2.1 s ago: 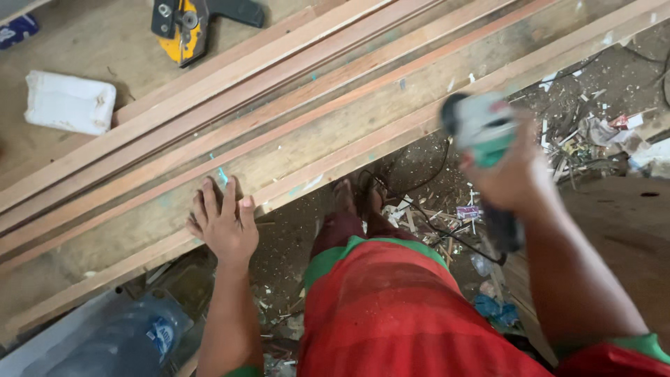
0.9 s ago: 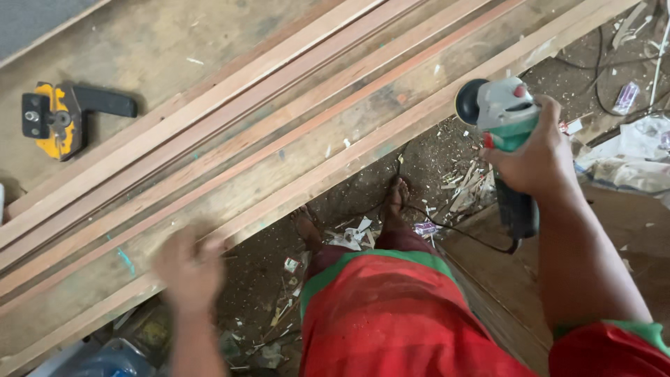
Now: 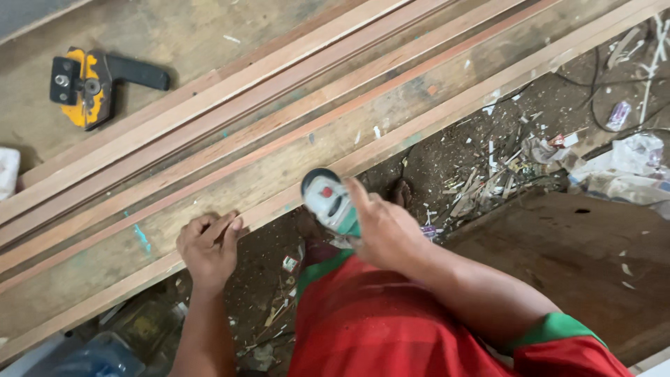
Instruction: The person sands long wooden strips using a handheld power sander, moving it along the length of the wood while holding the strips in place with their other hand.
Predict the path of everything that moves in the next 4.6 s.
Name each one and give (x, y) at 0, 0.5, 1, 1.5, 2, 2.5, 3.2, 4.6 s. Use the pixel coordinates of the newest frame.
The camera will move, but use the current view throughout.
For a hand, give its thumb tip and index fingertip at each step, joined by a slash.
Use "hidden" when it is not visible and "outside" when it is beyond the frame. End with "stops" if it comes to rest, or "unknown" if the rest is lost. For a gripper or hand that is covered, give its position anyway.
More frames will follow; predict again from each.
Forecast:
green and grey power sander: (341, 214) (510, 148) (420, 183) (428, 167) (656, 68) (549, 102) outside outside
long thin wooden strip: (356, 162) (374, 153) (356, 163) (381, 148) (492, 88) (481, 92) (583, 37) outside
left hand: (238, 223)/(232, 217) (240, 223)/(232, 217) (239, 222)/(234, 217) (237, 222)/(227, 215) (260, 205)/(248, 198) (408, 124)/(378, 113) (444, 107)/(412, 93) (609, 32)/(603, 11)
right hand: (353, 242)/(348, 178) (487, 162)/(518, 116) (413, 195)/(432, 150) (430, 192)/(441, 139) (628, 85)/(664, 34) (562, 131)/(562, 69) outside outside

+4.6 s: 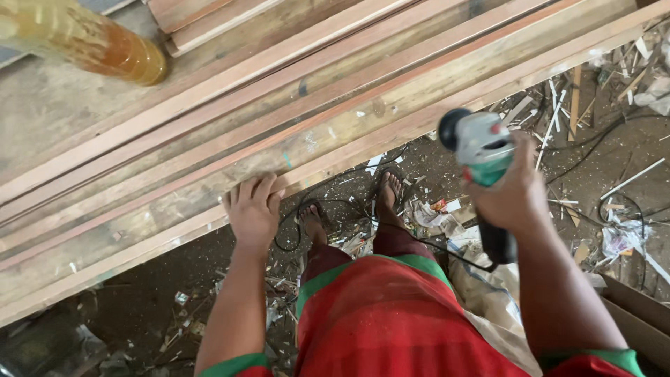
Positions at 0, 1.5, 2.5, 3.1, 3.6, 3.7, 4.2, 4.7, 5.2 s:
green and grey power sander: (489, 170) (497, 158) (545, 128) (490, 141) (530, 125) (574, 100) outside (643, 77) outside
long thin wooden strip: (319, 165) (312, 177) (348, 162) (352, 161) (384, 151) (403, 130) (456, 109) (473, 105) (483, 102)
left hand: (279, 195)/(271, 177) (223, 177)/(169, 182) (225, 174)/(172, 182) (225, 172)/(175, 181) (363, 136)/(327, 126) (392, 134)/(342, 121) (408, 128)/(347, 121) stops
right hand: (465, 182)/(504, 138) (472, 166)/(512, 126) (524, 150)/(557, 102) (491, 163)/(513, 118) (531, 149)/(543, 94) (571, 132)/(586, 78) outside (646, 103)/(663, 50) outside

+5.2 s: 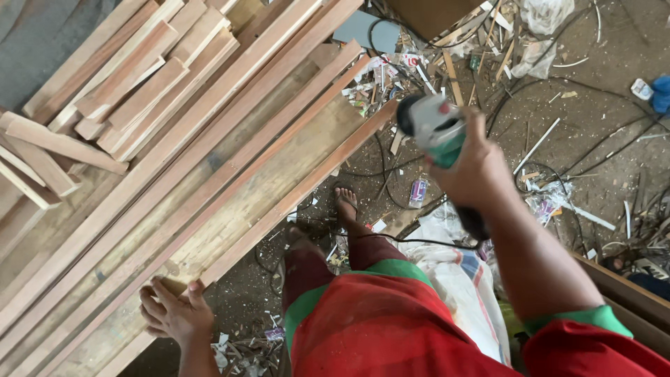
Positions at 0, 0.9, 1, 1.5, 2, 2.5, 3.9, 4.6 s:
green and grey power sander: (445, 147) (471, 149) (431, 161) (399, 158) (487, 118) (479, 125) (460, 130) (488, 179)
long thin wooden strip: (241, 248) (242, 246) (243, 246) (229, 252) (232, 250) (238, 247) (254, 233) (141, 347)
left hand: (189, 284)/(151, 281) (313, 196)/(295, 183) (312, 194)/(296, 182) (311, 195)/(297, 182) (315, 194)/(298, 181) (308, 191)/(297, 181) (301, 195)/(295, 184) (226, 285)/(189, 276)
right hand: (428, 166)/(456, 116) (451, 178)/(470, 121) (430, 191)/(438, 131) (410, 188)/(404, 124) (469, 137)/(495, 77) (460, 139)/(452, 96) (450, 141)/(435, 103) (490, 197)/(479, 162)

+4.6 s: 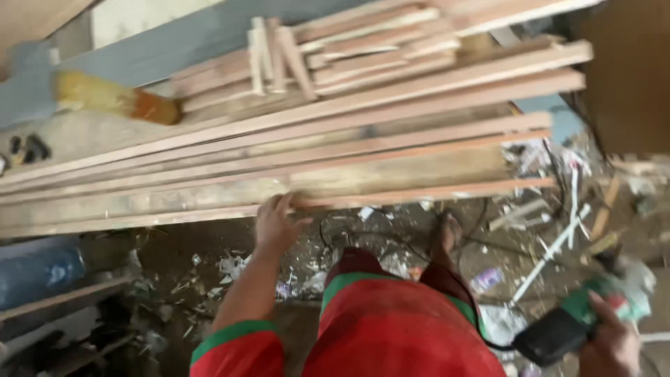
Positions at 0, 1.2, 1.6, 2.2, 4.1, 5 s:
green and grey power sander: (586, 312) (363, 338) (343, 344) (354, 342) (168, 266) (48, 204)
long thin wooden strip: (236, 214) (309, 218) (227, 231) (171, 239) (170, 197) (91, 221)
left hand: (308, 219)/(290, 194) (94, 321)/(109, 317) outside outside (137, 235)/(136, 237) outside/(6, 274)
right hand: (574, 329)/(588, 290) (358, 332)/(382, 326) (339, 333)/(363, 334) (351, 330)/(367, 331) (154, 263)/(176, 252) (43, 209)/(38, 185)

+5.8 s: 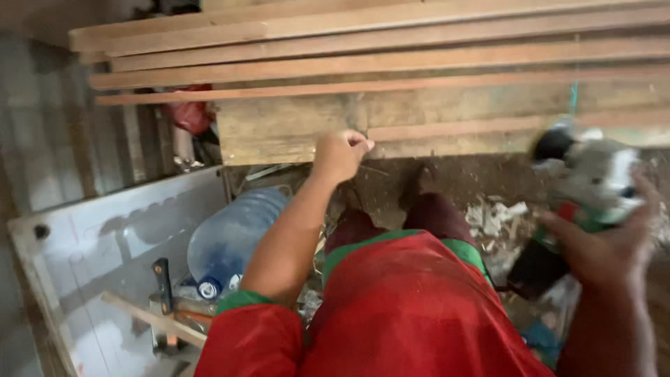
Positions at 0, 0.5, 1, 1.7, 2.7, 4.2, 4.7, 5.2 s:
green and grey power sander: (578, 209) (439, 193) (389, 179) (426, 177) (509, 184) (597, 178) (419, 171) (494, 169)
long thin wooden strip: (508, 125) (508, 125) (508, 125) (508, 125) (525, 130) (556, 119) (551, 115) (625, 111)
left hand: (370, 146)/(366, 156) (356, 110)/(362, 107) (349, 111)/(353, 103) (351, 124)/(364, 121) (371, 133)/(374, 130) (373, 133)/(370, 130) (353, 120)/(351, 118) (387, 134)/(379, 125)
right hand: (547, 221)/(617, 174) (421, 211)/(458, 163) (378, 202)/(403, 151) (403, 194)/(447, 153) (481, 190)/(530, 158) (566, 181)/(625, 155) (414, 195)/(442, 145) (482, 197)/(513, 147)

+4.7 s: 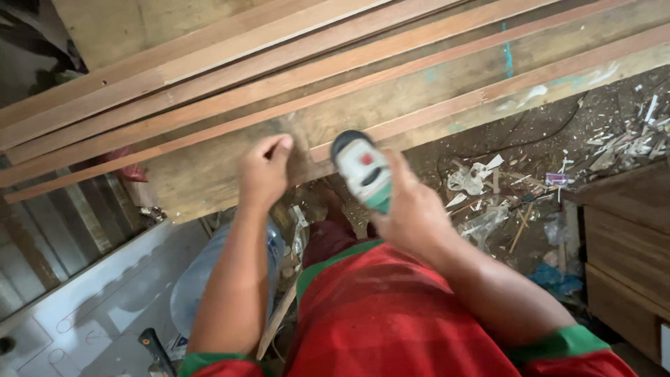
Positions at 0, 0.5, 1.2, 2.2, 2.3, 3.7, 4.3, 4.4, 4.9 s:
green and grey power sander: (371, 183) (446, 161) (617, 126) (596, 121) (636, 106) outside outside outside outside
long thin wooden strip: (487, 93) (559, 73) (577, 67) (637, 52) (664, 38) outside outside outside outside
left hand: (290, 144)/(290, 141) (330, 150)/(319, 141) (333, 150)/(324, 143) (334, 150)/(325, 143) (337, 147)/(325, 143) (324, 149)/(309, 148) (329, 145)/(304, 146) (395, 114)/(371, 99) (577, 54)/(523, 43)
right hand: (373, 211)/(387, 149) (441, 194)/(459, 132) (588, 139)/(637, 91) (582, 146)/(617, 86) (618, 133)/(661, 73) outside outside outside outside

